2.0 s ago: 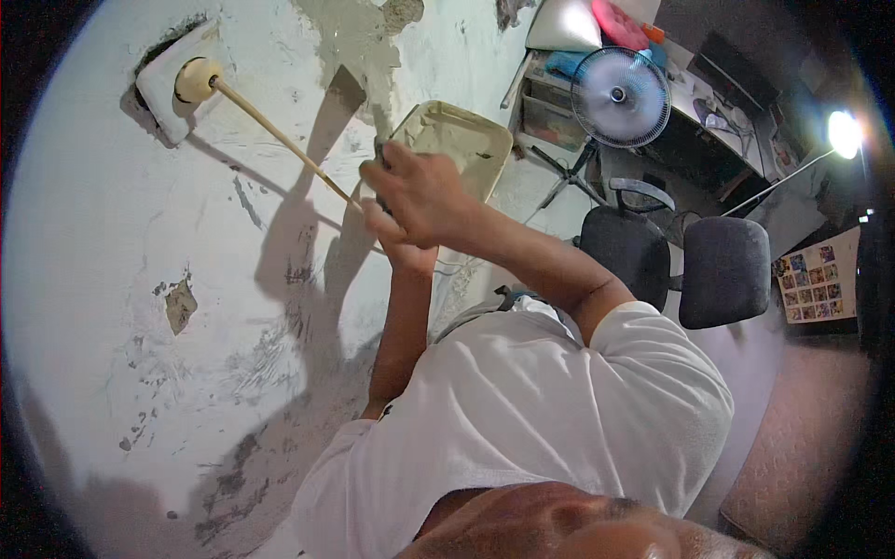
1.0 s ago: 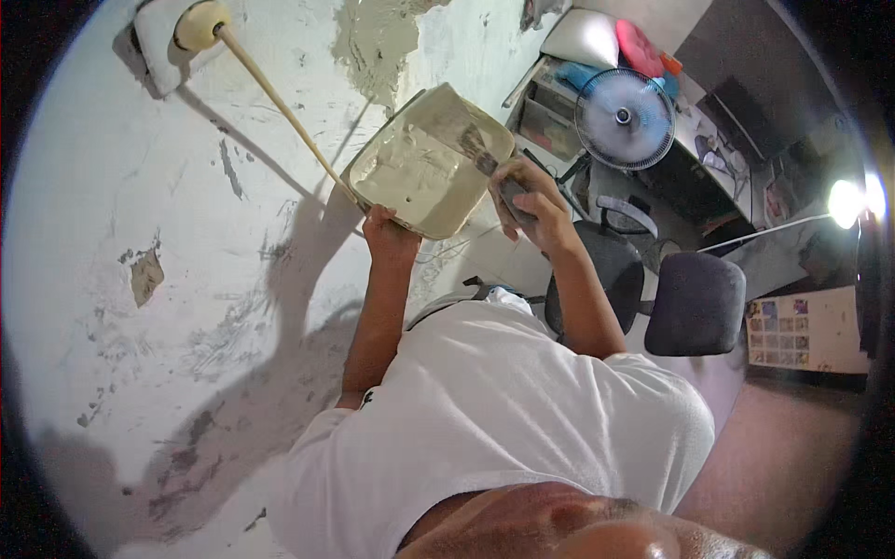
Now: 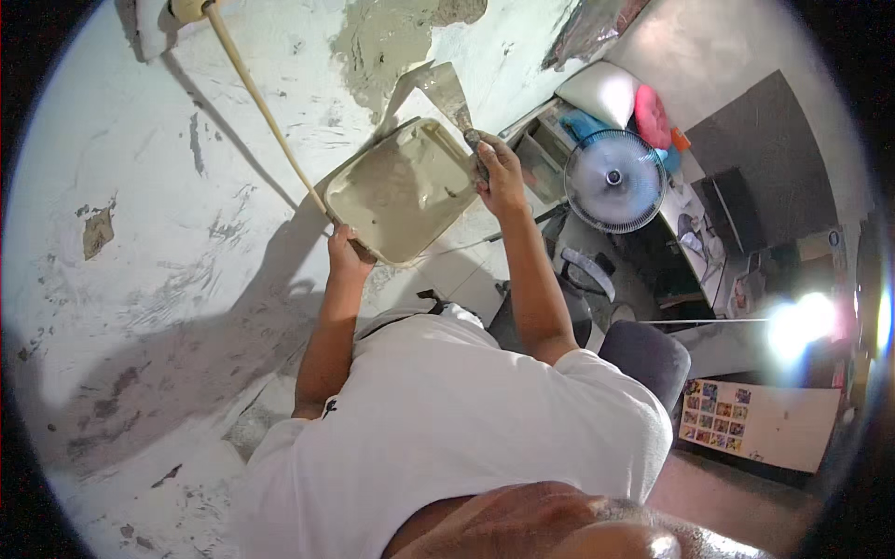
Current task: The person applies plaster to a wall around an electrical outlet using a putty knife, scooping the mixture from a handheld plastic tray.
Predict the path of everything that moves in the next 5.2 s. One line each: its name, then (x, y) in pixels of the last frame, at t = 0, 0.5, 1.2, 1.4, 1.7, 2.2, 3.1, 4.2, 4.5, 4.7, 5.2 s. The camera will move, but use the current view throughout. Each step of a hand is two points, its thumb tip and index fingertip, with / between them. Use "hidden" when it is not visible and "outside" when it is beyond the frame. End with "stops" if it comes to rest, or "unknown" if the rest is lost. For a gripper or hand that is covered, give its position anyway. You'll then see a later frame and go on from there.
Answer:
beige plastic plaster tray: (401, 190) (400, 191) (405, 194) (407, 191) (413, 187) (405, 182) (387, 181) (419, 183) (431, 185) (410, 177) (407, 180)
putty knife with dark handle: (463, 120) (444, 115) (431, 93) (436, 82) (498, 74) (460, 130) (411, 115) (339, 133) (390, 105) (351, 73) (304, 136)
left hand: (352, 222)/(361, 199) (355, 231)/(363, 207) (377, 227)/(377, 213) (355, 224)/(372, 210) (370, 224)/(372, 195) (368, 209)/(376, 182) (356, 201)/(371, 171) (365, 198)/(385, 183) (373, 182)/(387, 165) (343, 180)/(358, 166) (334, 201)/(349, 182)
right hand: (482, 144)/(472, 136) (459, 132)/(452, 129) (444, 113)/(438, 113) (449, 102)/(444, 104) (509, 102)/(501, 94) (479, 179)/(476, 150) (430, 164)/(421, 130) (323, 204)/(345, 160) (367, 156)/(399, 117) (304, 129)/(346, 92) (288, 199)/(310, 151)

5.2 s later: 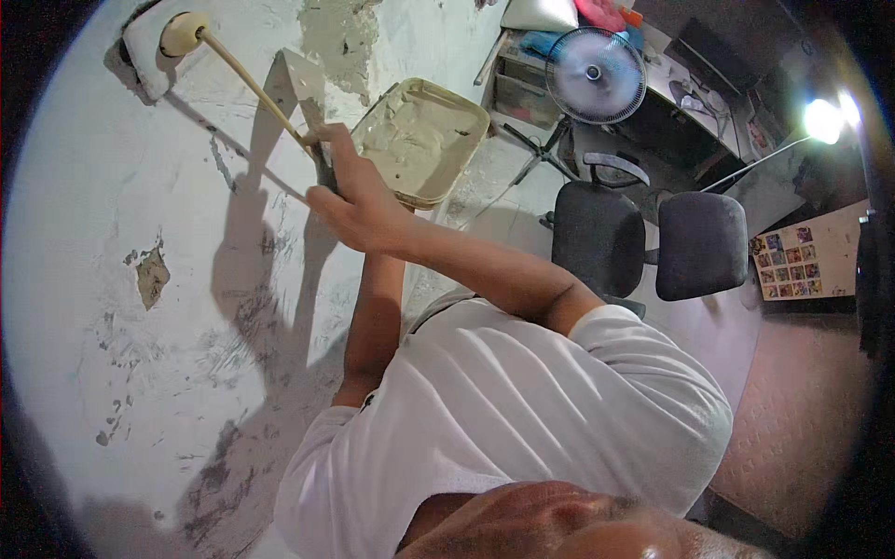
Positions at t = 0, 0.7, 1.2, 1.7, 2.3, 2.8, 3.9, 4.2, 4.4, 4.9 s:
putty knife with dark handle: (315, 123) (329, 104) (340, 72) (362, 65) (329, 33) (373, 13) (361, 37) (340, 13) (314, 63) (270, 5)
left hand: (362, 187)/(368, 168) (356, 170)/(368, 150) (364, 161)/(379, 146) (375, 172)/(378, 155) (378, 176)/(381, 160) (376, 176)/(379, 158) (380, 181)/(381, 158) (375, 180)/(380, 161) (364, 173)/(378, 156) (378, 187)/(377, 169)
right hand: (323, 179)/(325, 134) (317, 155)/(324, 142) (326, 126)/(331, 112) (351, 116)/(353, 101) (311, 93)/(320, 73) (347, 67)/(359, 51) (348, 89)/(354, 70) (316, 62)/(324, 47) (316, 134)/(317, 110) (256, 85)/(266, 57)

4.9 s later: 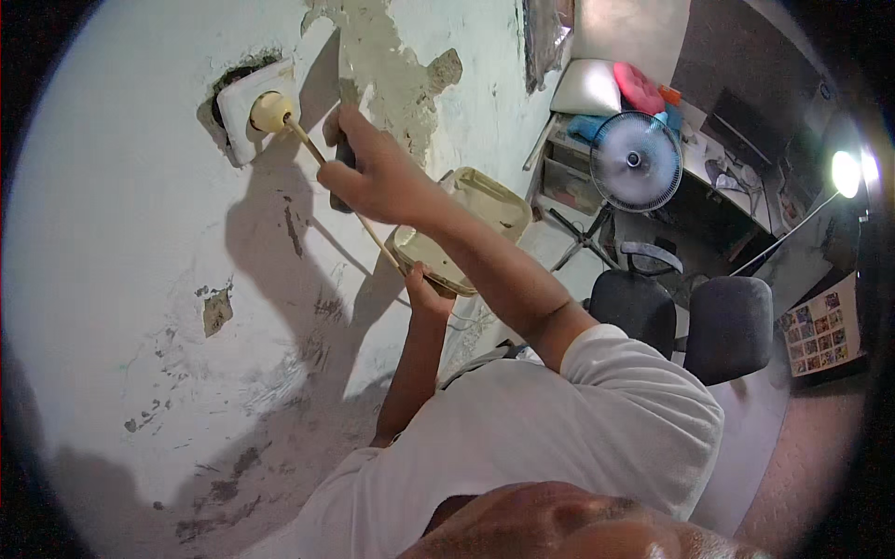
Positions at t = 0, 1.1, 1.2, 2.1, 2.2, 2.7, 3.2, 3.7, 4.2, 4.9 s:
beige plastic plaster tray: (468, 224) (447, 241) (447, 239) (463, 232) (465, 226) (468, 231) (469, 232) (467, 225) (463, 223) (460, 223)
putty knife with dark handle: (347, 95) (338, 60) (348, 67) (505, 182) (509, 208) (511, 215) (495, 215) (498, 142) outside (379, 8)
left hand: (426, 267)/(427, 249) (426, 260)/(429, 236) (426, 260)/(429, 235) (430, 256)/(431, 237) (435, 257)/(434, 235) (444, 265)/(440, 241) (447, 263)/(435, 236) (435, 254)/(434, 229) (429, 248)/(433, 222) (434, 253)/(431, 219)
right hand: (331, 168)/(341, 143) (335, 126)/(337, 113) (352, 127)/(353, 113) (530, 211)/(504, 170) (538, 222)/(515, 182) (533, 233)/(528, 218) (515, 233)/(507, 217) (537, 185)/(519, 157) (437, 43)/(437, 11) (403, 47)/(392, 16)

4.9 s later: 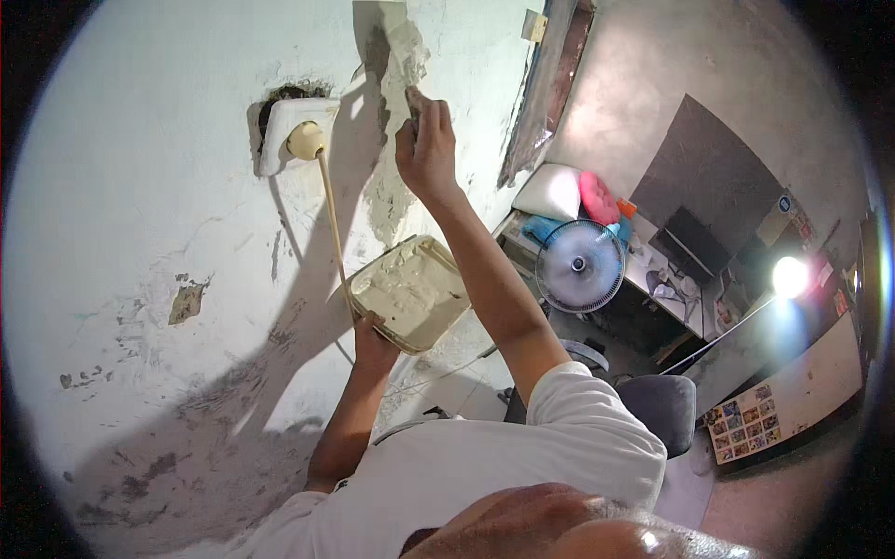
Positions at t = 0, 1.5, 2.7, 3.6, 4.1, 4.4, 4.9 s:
putty knife with dark handle: (410, 81) (420, 84) (427, 117) (414, 92) (414, 75) (434, 183) (459, 303)
right hand: (416, 122)/(418, 93) (434, 126)/(428, 102) (438, 154)/(435, 128) (429, 140)/(423, 112) (428, 125)/(425, 98) (449, 222)/(446, 195) (488, 320)/(477, 300)

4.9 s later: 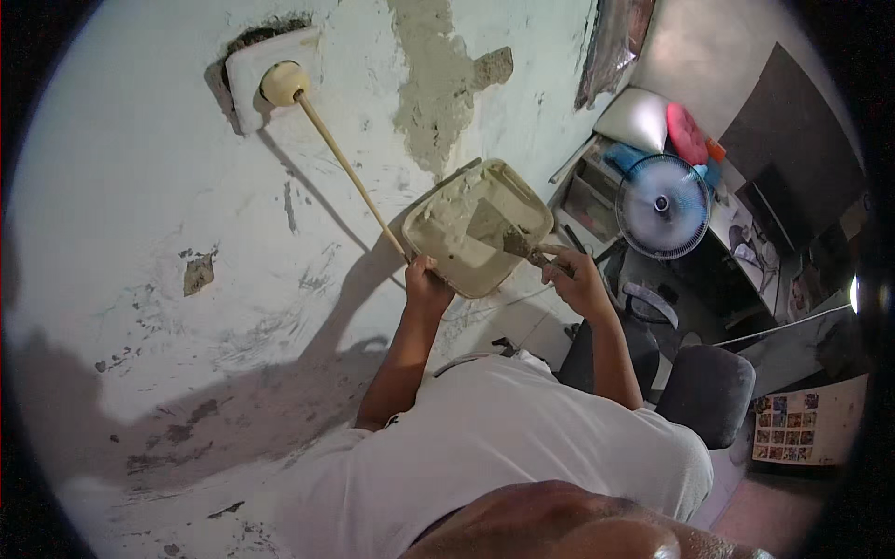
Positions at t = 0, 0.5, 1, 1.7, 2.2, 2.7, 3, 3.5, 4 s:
putty knife with dark handle: (520, 246) (463, 58) (434, 64) (441, 39) (447, 10) (435, 2) (491, 12) (451, 52) (444, 29)
right hand: (551, 268)/(541, 244) (490, 115)/(480, 76) (469, 104)/(443, 75) (481, 88)/(454, 55) (494, 54)/(463, 24) (496, 43)/(456, 18) (530, 49)/(505, 22) (471, 101)/(462, 67) (458, 79)/(451, 50)

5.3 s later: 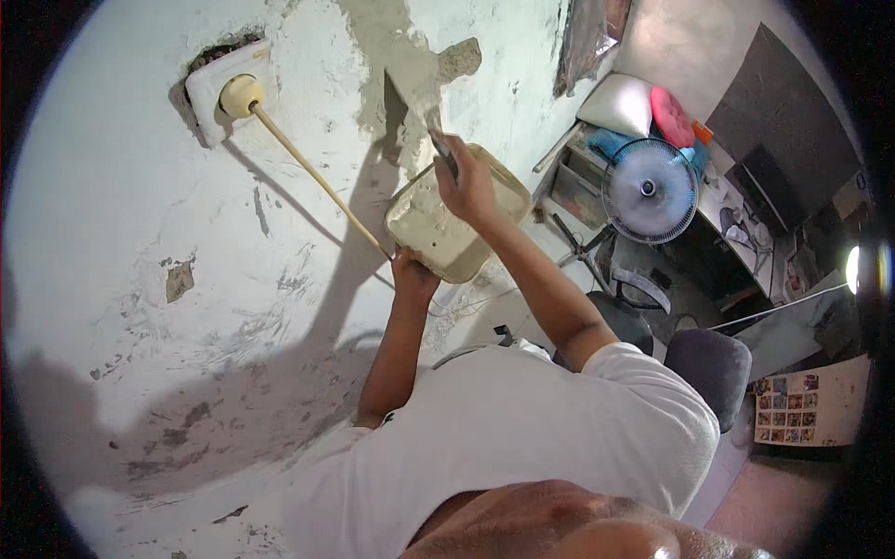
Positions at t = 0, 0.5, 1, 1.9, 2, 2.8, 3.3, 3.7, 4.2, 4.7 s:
beige plastic plaster tray: (447, 224) (444, 227) (443, 230) (448, 226) (448, 226) (453, 228) (458, 225) (469, 227) (477, 234) (479, 241)
putty knife with dark handle: (431, 122) (417, 115) (415, 118) (446, 185) (456, 189) (454, 178) (497, 238) (525, 243) (513, 243) (493, 238)
left hand: (408, 246)/(417, 218) (414, 251)/(420, 221) (415, 252)/(422, 221) (414, 248)/(417, 221) (412, 246)/(416, 223) (419, 260)/(425, 228) (420, 259)/(420, 231) (428, 260)/(434, 230) (442, 271)/(441, 231) (446, 264)/(447, 234)
right hand: (443, 156)/(440, 132) (431, 150)/(428, 124) (433, 161)/(425, 133) (468, 217)/(455, 195) (476, 218)/(465, 198) (472, 211)/(466, 189) (522, 263)/(511, 243) (556, 256)/(544, 244) (539, 255)/(528, 248) (514, 249)/(505, 239)

